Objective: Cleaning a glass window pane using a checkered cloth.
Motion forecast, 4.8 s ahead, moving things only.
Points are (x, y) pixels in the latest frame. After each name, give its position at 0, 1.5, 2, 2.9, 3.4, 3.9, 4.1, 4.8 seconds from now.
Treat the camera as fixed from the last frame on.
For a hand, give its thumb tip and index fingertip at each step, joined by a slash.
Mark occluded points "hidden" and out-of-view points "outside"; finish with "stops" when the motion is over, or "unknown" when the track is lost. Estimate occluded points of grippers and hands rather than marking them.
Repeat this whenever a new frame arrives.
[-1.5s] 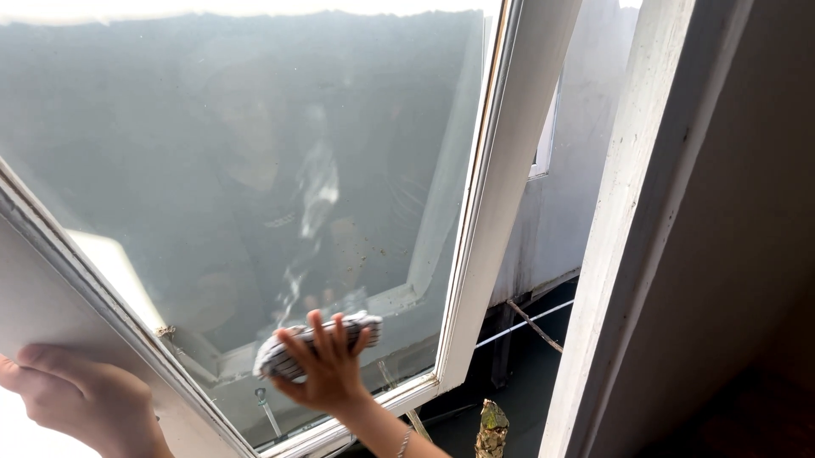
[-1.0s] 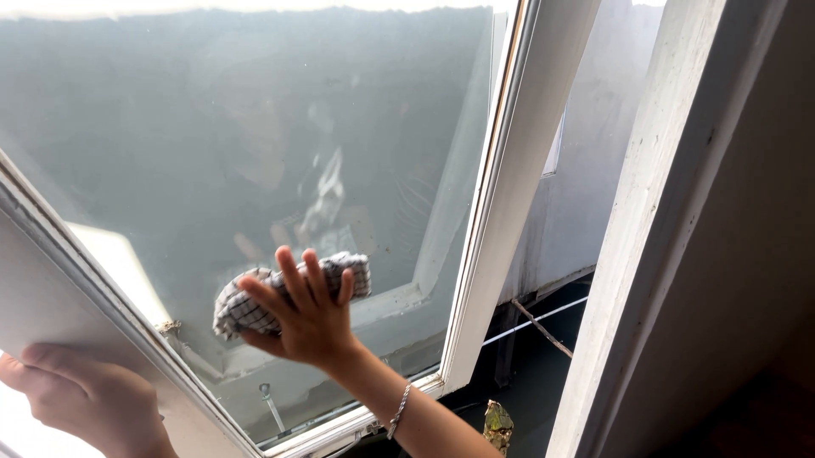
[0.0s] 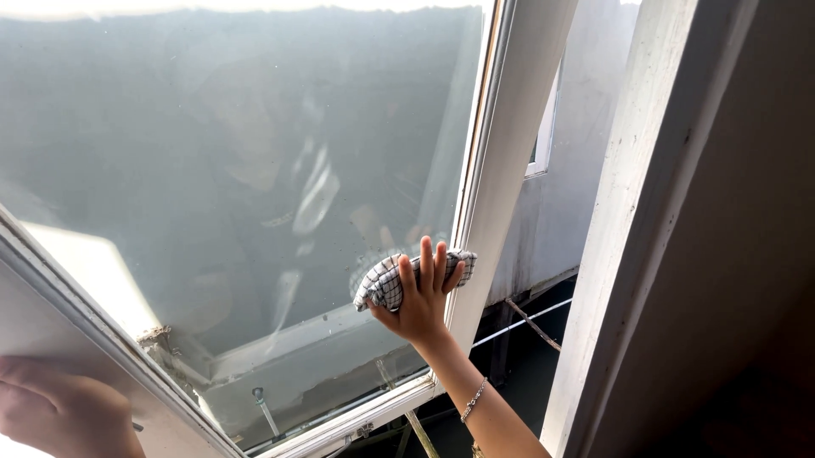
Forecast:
checkered cloth: (414, 277) (323, 224) (403, 236) (389, 318) (230, 346) (339, 237) (396, 228) (387, 323)
right hand: (367, 299)/(403, 256) (260, 264)/(273, 193) (345, 258)/(378, 201) (342, 344)/(373, 298) (168, 394)/(163, 344) (273, 273)/(295, 208) (339, 256)/(373, 201) (340, 348)/(372, 302)

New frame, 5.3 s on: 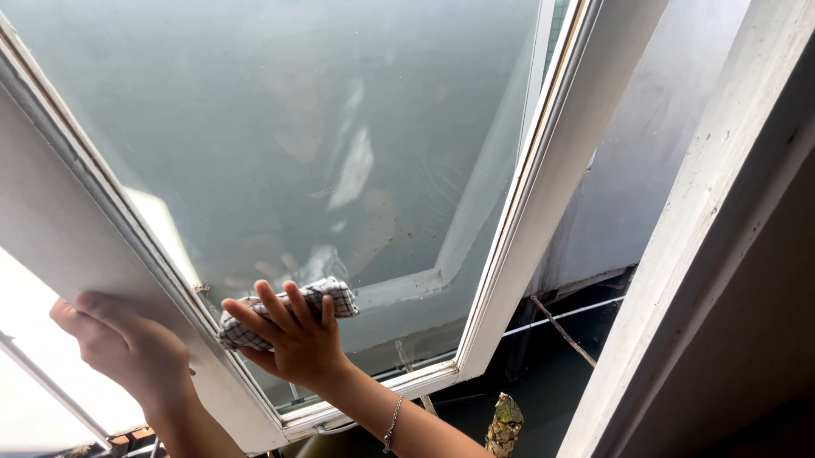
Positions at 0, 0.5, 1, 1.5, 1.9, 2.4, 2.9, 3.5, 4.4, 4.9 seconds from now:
checkered cloth: (288, 313) (393, 223) (466, 254) (431, 300) (352, 320) (361, 256) (455, 235) (457, 238) (354, 326) (269, 286)
left hand: (75, 304)/(76, 295) (78, 307)/(82, 300) (79, 307)/(92, 301) (88, 304)/(102, 299) (144, 341)/(75, 322) (358, 292)/(358, 253) (480, 264)/(454, 213) (494, 238)/(524, 202) (398, 329)/(394, 302) (324, 284)/(288, 243)
right hand: (237, 345)/(231, 305) (330, 251)/(354, 195) (416, 268)/(454, 229) (384, 322)/(413, 281) (301, 348)/(313, 305) (332, 263)/(362, 232) (447, 282)/(470, 241) (511, 239)/(546, 209) (516, 247)/(553, 204) (508, 246)/(543, 214)

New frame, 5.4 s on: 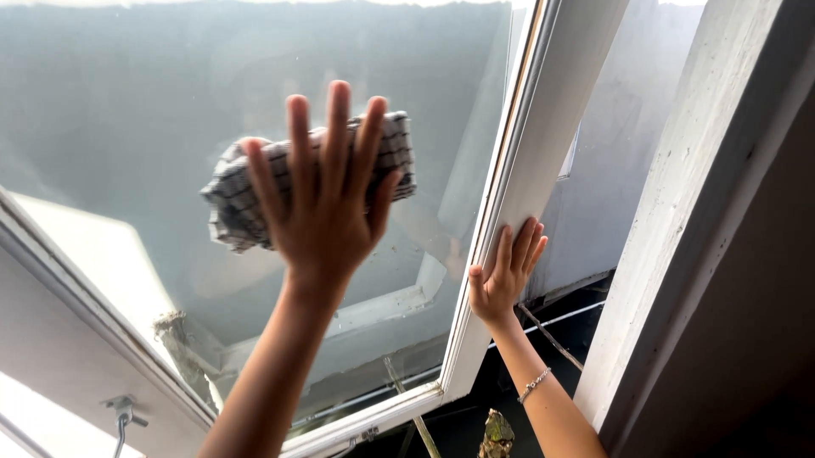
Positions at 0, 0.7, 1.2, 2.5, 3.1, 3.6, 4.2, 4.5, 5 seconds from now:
checkered cloth: (309, 178) (427, 267) (310, 376) (408, 227) (361, 358) (268, 368) (337, 225) (412, 230) (403, 306)
left hand: (398, 175)/(375, 110) (478, 268)/(493, 230) (349, 380)/(359, 350) (461, 231)/(482, 186) (396, 363)/(416, 335) (317, 366)/(315, 336) (399, 222)/(402, 173) (463, 237)/(482, 190) (443, 316)/(459, 281)
right hand: (475, 272)/(510, 231) (491, 269)/(509, 234) (485, 270)/(512, 237) (482, 275)/(510, 243) (480, 279)/(508, 244) (475, 277)/(509, 243) (482, 278)/(507, 243) stops

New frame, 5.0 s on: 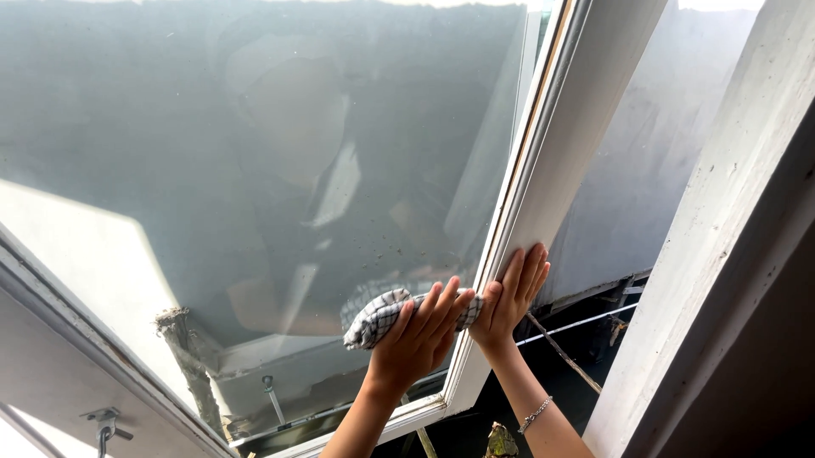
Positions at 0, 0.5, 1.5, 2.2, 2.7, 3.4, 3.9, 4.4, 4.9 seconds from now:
checkered cloth: (411, 314) (264, 381) (361, 228) (401, 322) (268, 387) (318, 231) (443, 244) (423, 310) (328, 384)
left hand: (453, 326)/(472, 291) (308, 380)/(299, 348) (440, 229)/(433, 173) (451, 330)/(461, 297) (326, 387)/(314, 355) (401, 232)/(393, 171) (500, 257)/(521, 210) (470, 322)/(486, 288) (376, 384)/(379, 357)
right hand: (499, 286)/(522, 254) (497, 287)/(521, 255) (494, 287)/(518, 255) (485, 291)/(513, 260) (472, 301)/(513, 262) (469, 302)/(514, 263) (472, 315)/(513, 260) (477, 321)/(515, 260) (479, 312)/(513, 264)

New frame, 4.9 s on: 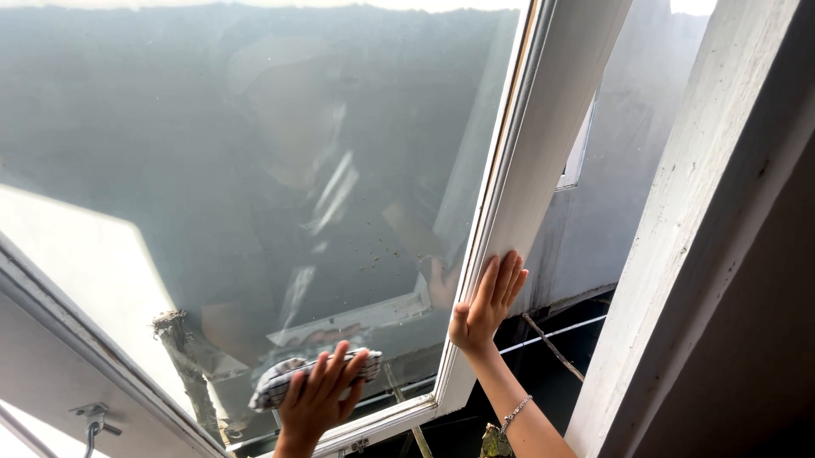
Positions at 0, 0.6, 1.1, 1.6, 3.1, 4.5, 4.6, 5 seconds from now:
checkered cloth: (316, 378) (176, 297) (323, 229) (405, 277) (247, 262) (297, 383) (275, 386) (190, 322)
left hand: (363, 379)/(366, 352) (258, 294)/(215, 259) (412, 233)/(403, 174) (464, 292)/(479, 246) (326, 252)/(284, 197) (348, 384)/(343, 357) (328, 383)/(317, 353) (266, 316)/(218, 268)

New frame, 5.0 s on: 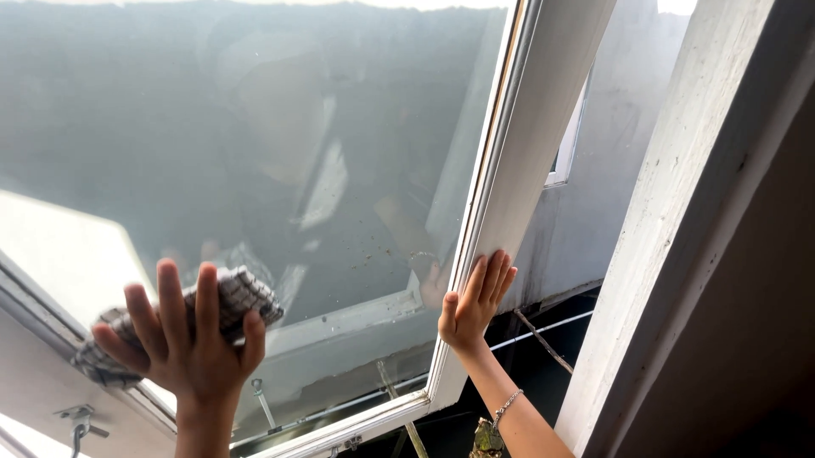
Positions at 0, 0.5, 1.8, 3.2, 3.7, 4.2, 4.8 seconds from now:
checkered cloth: (178, 324) (325, 213) (336, 351) (155, 312) (231, 255) (368, 262) (323, 333)
left hand: (255, 316)/(206, 270) (409, 210)/(394, 147) (388, 353)/(391, 323) (234, 301)/(183, 255) (326, 247)/(290, 193) (428, 262)/(437, 216) (381, 334)/(382, 303)
right hand: (454, 298)/(486, 261) (446, 301)/(487, 264) (440, 305)/(483, 265) (435, 306)/(479, 269) (435, 307)/(479, 270) (432, 309)/(476, 270) (439, 310)/(479, 274)

